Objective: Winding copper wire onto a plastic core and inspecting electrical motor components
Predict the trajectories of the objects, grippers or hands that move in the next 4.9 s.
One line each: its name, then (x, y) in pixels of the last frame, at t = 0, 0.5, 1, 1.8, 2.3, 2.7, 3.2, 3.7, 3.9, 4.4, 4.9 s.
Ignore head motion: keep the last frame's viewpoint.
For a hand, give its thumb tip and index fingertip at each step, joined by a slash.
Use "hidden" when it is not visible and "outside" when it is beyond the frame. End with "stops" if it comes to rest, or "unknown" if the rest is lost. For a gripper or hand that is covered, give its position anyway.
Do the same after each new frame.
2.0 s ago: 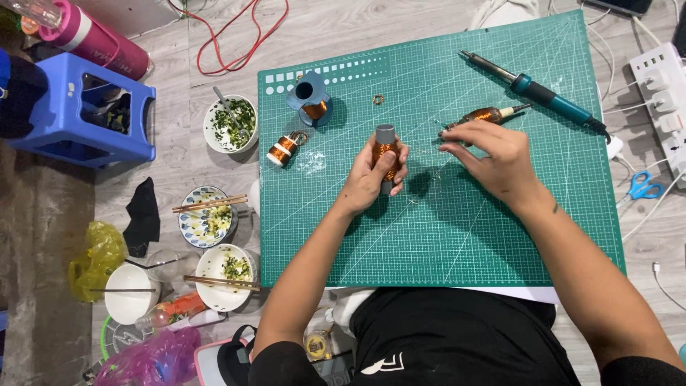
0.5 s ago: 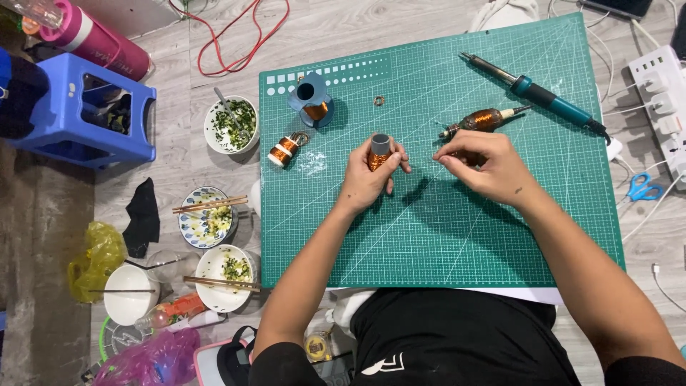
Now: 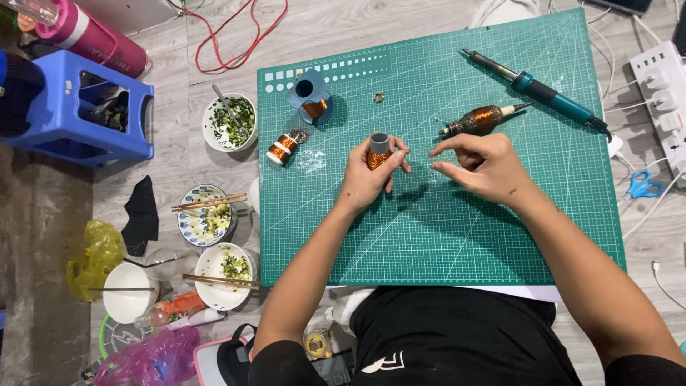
gray plastic tube wound with copper wire: (377, 158) (376, 157) (380, 161) (391, 167) (360, 149) (343, 151) (388, 173) (375, 156) (377, 157) (407, 185) (403, 177)
left hand: (401, 151)/(394, 152) (402, 152)/(394, 154) (407, 155)/(397, 156) (417, 168)/(406, 165) (386, 146)/(379, 146) (373, 151)/(365, 151) (410, 183)/(409, 174) (398, 164)/(396, 155) (393, 170)/(393, 155) (402, 201)/(412, 170) (395, 196)/(400, 167)
right hand: (439, 160)/(435, 156) (441, 155)/(436, 152) (433, 163)/(429, 160) (429, 167)/(425, 164) (444, 166)/(437, 167) (449, 183)/(437, 167) (418, 178)/(405, 155) (424, 174)/(427, 183) (433, 183)/(434, 190) (438, 187)/(429, 188) (433, 218)/(418, 217)

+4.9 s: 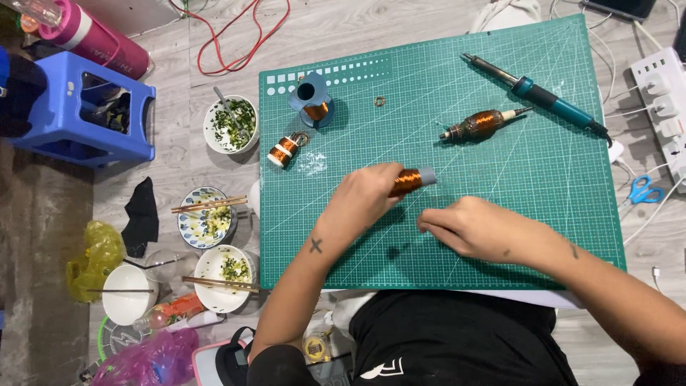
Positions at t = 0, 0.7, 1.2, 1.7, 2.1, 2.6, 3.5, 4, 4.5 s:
gray plastic tube wound with copper wire: (404, 181) (410, 219) (389, 197) (406, 219) (380, 169) (404, 199) (380, 159) (286, 133) (141, 122)
left hand: (396, 200)/(401, 171) (392, 227)/(405, 203) (382, 215)/(387, 187) (400, 230)/(414, 192) (384, 186)/(387, 155) (402, 208)/(406, 179) (398, 168)/(393, 141) (310, 132)/(297, 114) (174, 107)/(158, 105)
right hand: (435, 222)/(419, 220) (430, 197)/(412, 192) (426, 205)/(409, 204) (421, 176)/(412, 183) (422, 207)/(415, 208) (424, 167)/(412, 172) (417, 185)/(402, 182) (399, 213)/(381, 210) (413, 253)/(410, 248)

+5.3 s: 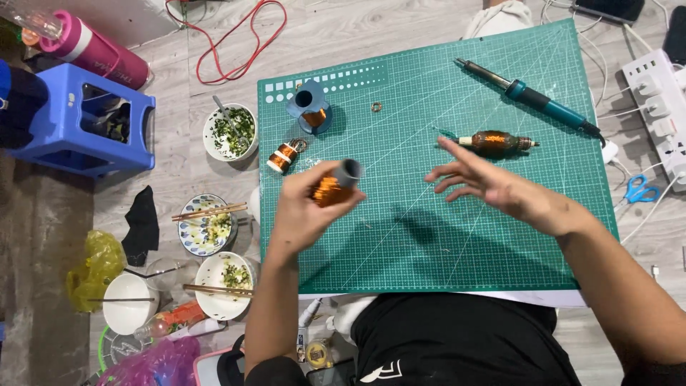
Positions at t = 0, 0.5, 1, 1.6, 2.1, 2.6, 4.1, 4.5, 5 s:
gray plastic tube wound with copper wire: (332, 187) (410, 185) (401, 168) (424, 217) (417, 197) (396, 176) (404, 168) (411, 164) (401, 161)
left hand: (364, 200)/(358, 167) (423, 203)/(426, 167) (424, 188)/(414, 160) (418, 225)/(421, 189) (418, 214)/(420, 182) (404, 191)/(402, 164) (419, 173)/(421, 151) (423, 171)/(423, 145) (411, 172)/(408, 145)
right hand: (488, 194)/(435, 149) (433, 220)/(405, 201) (450, 210)/(430, 208) (442, 186)/(434, 197) (443, 187)/(434, 197) (427, 201)/(422, 211) (435, 183)/(431, 182) stops

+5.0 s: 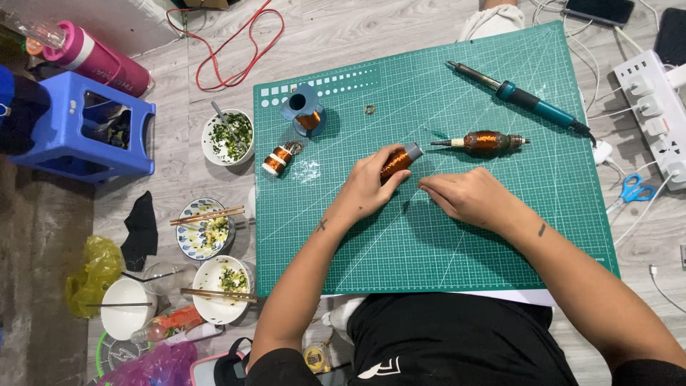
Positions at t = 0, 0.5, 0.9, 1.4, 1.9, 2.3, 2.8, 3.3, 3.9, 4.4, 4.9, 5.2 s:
gray plastic tube wound with copper wire: (394, 163) (411, 185) (424, 206) (394, 172) (415, 201) (404, 191) (400, 178) (410, 194) (407, 189) (400, 183) (392, 175) (392, 174)
motor armature with copper windings: (485, 142) (485, 142) (485, 142) (485, 142) (485, 142) (485, 142) (485, 142) (485, 142) (485, 142) (465, 159) stops
left hand: (404, 173)/(401, 147) (418, 199)/(424, 162) (426, 220)/(442, 163) (406, 183)/(401, 161) (418, 214)/(421, 176) (416, 205)/(419, 177) (410, 189)/(405, 169) (422, 206)/(415, 184) (422, 202)/(427, 177) (415, 195)/(416, 169) (407, 186)/(405, 163) (406, 183)/(405, 161)
right hand: (428, 185)/(425, 187) (432, 185)/(430, 187) (445, 180)/(436, 183) (426, 195)/(420, 193) (435, 186)/(433, 192) (435, 192)/(433, 193) (426, 191)/(428, 193) (429, 182)/(431, 183) (470, 142)/(462, 133) (488, 156)/(449, 144) (484, 148)/(466, 139) (481, 146)/(464, 136)

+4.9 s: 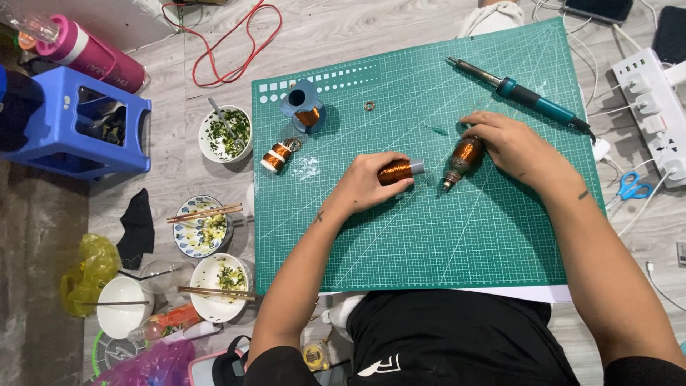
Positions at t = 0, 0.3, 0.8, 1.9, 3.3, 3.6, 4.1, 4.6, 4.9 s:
gray plastic tube wound with copper wire: (393, 172) (394, 170) (380, 161) (329, 140) (380, 160) (405, 186) (372, 154) (368, 155) (366, 150)
motor armature with copper windings: (465, 155) (466, 154) (462, 141) (472, 130) stops
left hand: (408, 183)/(406, 159) (407, 180)/(406, 157) (395, 170)/(395, 149) (336, 140)/(352, 129) (391, 170)/(385, 152) (408, 198)/(410, 166) (379, 166)/(380, 140) (382, 164)/(381, 131) (377, 155)/(374, 132)
right hand: (486, 144)/(468, 135) (483, 142)/(466, 133) (497, 144)/(476, 122) (394, 157)/(381, 110) (415, 179)/(405, 177) (422, 160)/(415, 156) (408, 183)/(408, 187) (404, 159)/(396, 164) (399, 167)/(394, 169)

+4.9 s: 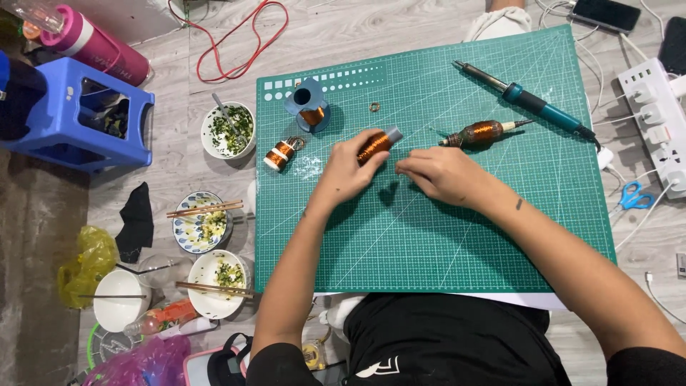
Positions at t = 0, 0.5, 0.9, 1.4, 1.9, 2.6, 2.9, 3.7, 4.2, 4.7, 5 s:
gray plastic tube wound with copper wire: (374, 148) (382, 158) (385, 142) (373, 135) (360, 129) (268, 111) (290, 108) (381, 137) (383, 131) (405, 132) (413, 146)
teal and black soldering iron: (524, 99) (524, 99) (524, 99) (528, 100) (543, 108) stops
left hand: (384, 154)/(382, 131) (395, 167)/(395, 130) (395, 149)/(396, 127) (385, 142)/(383, 120) (370, 132)/(366, 115) (281, 109)/(260, 84) (306, 109)/(292, 85) (387, 147)/(387, 117) (397, 138)/(391, 112) (399, 138)/(390, 113) (405, 156)/(400, 130)
right hand: (406, 166)/(401, 168) (415, 147)/(406, 149) (420, 159)/(411, 156) (510, 135)/(479, 108) (507, 134)/(483, 110) (508, 135)/(495, 109) (475, 302)/(457, 316) (404, 163)/(402, 112) (413, 154)/(402, 141) (413, 161)/(402, 168) (429, 154)/(424, 161)

